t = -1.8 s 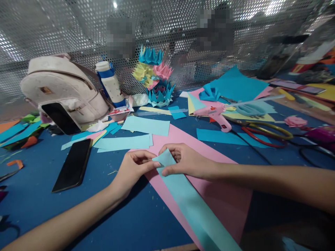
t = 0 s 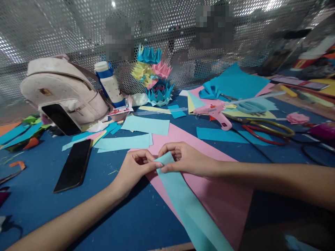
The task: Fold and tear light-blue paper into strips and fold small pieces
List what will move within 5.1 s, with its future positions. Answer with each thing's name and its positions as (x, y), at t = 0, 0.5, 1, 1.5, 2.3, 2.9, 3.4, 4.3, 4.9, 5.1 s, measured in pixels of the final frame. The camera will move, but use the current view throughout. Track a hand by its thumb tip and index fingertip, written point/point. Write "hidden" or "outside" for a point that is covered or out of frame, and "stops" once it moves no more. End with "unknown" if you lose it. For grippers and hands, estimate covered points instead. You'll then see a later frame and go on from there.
long creased light-blue paper strip: (186, 201) (188, 200) (190, 201) (191, 201) (160, 163) (157, 145) (146, 138) (171, 166) (187, 184) (193, 188)
left hand: (165, 165)/(154, 168) (162, 161)/(151, 164) (163, 161)/(153, 164) (161, 162)/(151, 166) (132, 131)/(128, 139) (127, 128)/(122, 137) (116, 123)/(112, 132) (142, 139)/(136, 149) (157, 147)/(151, 156) (159, 149)/(153, 158)
right hand: (160, 172)/(160, 160) (161, 170)/(157, 164) (160, 171)/(159, 165) (159, 170)/(158, 164) (159, 159)/(176, 165) (164, 144)/(181, 152) (163, 145)/(180, 147) (158, 156)/(159, 150) (158, 147)/(163, 148) (159, 143)/(164, 148)

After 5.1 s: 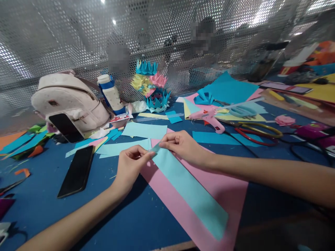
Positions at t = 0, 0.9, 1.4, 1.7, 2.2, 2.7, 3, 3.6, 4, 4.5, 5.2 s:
long creased light-blue paper strip: (187, 186) (183, 187) (180, 179) (169, 168) (143, 145) (144, 139) (143, 128) (154, 142) (162, 146) (169, 152) (174, 147)
left hand: (156, 152)/(151, 160) (153, 152)/(147, 160) (152, 150)/(149, 156) (142, 141)/(139, 146) (120, 130)/(118, 135) (117, 129)/(115, 135) (120, 130)/(117, 136) (153, 133)/(156, 128) (166, 134)/(168, 138) (148, 152)/(147, 156) (125, 153)/(124, 159)
right hand: (156, 146)/(161, 151) (158, 151)/(163, 152) (157, 151)/(165, 156) (159, 151)/(165, 158) (158, 151)/(163, 155) (161, 140)/(170, 145) (168, 122)/(172, 125) (169, 121)/(171, 125) (174, 131)/(177, 131) (193, 130)/(199, 133) (202, 130)/(207, 133)

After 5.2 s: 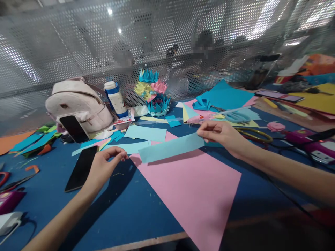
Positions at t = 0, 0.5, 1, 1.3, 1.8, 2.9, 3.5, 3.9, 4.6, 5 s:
long creased light-blue paper strip: (172, 148) (170, 145) (185, 171) (177, 190) (188, 182) (169, 182) stops
left hand: (128, 151)/(127, 157) (145, 150)/(142, 147) (154, 149)/(150, 143) (157, 149)/(156, 142) (157, 153)/(157, 138) (161, 152)/(159, 157) (159, 155)/(159, 159) (159, 152)/(159, 153) stops
right hand: (196, 133)/(201, 136) (195, 134)/(200, 137) (186, 155)/(182, 164) (161, 156)/(161, 159) (160, 147)/(161, 147) (162, 151)/(168, 155) (162, 154)/(167, 158) (162, 153)/(165, 156) stops

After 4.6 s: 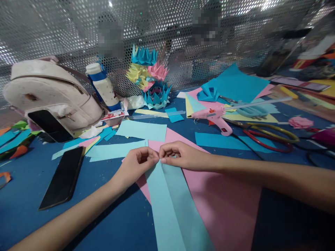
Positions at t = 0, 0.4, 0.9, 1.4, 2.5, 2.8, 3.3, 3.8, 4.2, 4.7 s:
long creased light-blue paper strip: (172, 204) (172, 204) (173, 204) (173, 203) (171, 203) (169, 202) (169, 202) (170, 200) (171, 197) (173, 189)
left hand: (160, 159)/(159, 162) (160, 158)/(159, 162) (161, 158)/(160, 162) (160, 158)/(159, 162) (160, 165)/(150, 171) (160, 165)/(154, 166) (159, 166)/(149, 171) (157, 160)/(148, 165) (158, 163)/(153, 161) (154, 160)/(151, 158)
right hand: (162, 161)/(164, 165) (162, 161)/(164, 165) (162, 162)/(165, 164) (162, 162)/(164, 164) (162, 163)/(166, 164) (162, 164)/(166, 160) (162, 164)/(169, 160) (163, 162)/(167, 158) (163, 158)/(165, 153) (161, 156)/(167, 155)

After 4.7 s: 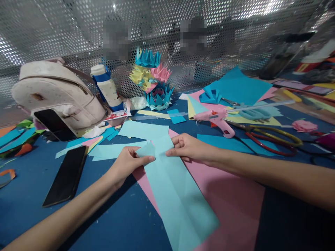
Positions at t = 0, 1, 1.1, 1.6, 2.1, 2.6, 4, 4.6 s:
long creased light-blue paper strip: (175, 190) (166, 199) (166, 199) (164, 199) (163, 200) (163, 199) (168, 193) (166, 183)
left hand: (157, 160)/(153, 158) (164, 163)/(159, 162) (164, 163)/(159, 163) (163, 162)/(159, 160) (163, 163)/(158, 161) (163, 162)/(158, 161) (161, 167)/(159, 157) (160, 163)/(159, 155)
right hand: (164, 157)/(169, 155) (165, 166)/(162, 161) (165, 165)/(163, 162) (164, 163)/(164, 162) (162, 159)/(165, 161) (162, 158)/(166, 160) (165, 158)/(165, 156) (164, 157)/(163, 154)

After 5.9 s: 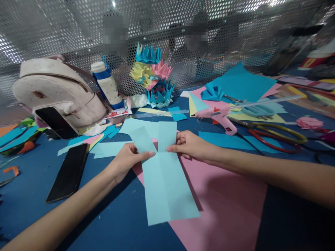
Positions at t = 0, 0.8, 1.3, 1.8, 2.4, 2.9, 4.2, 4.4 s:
long creased light-blue paper strip: (162, 169) (163, 163) (161, 159) (158, 154) (158, 151) (158, 150) (157, 144) (158, 144)
left hand: (156, 152)/(155, 150) (157, 154)/(157, 149) (158, 155)/(157, 149) (159, 160)/(158, 151) (159, 158)/(158, 150) (159, 158)/(159, 150) (159, 157)/(159, 151) (160, 160)/(159, 153)
right hand: (165, 153)/(166, 149) (165, 153)/(163, 148) (165, 154)/(167, 151) (165, 156)/(167, 152) (165, 157)/(165, 152) (164, 154)/(164, 150) (166, 159)/(167, 155) (166, 159)/(171, 157)

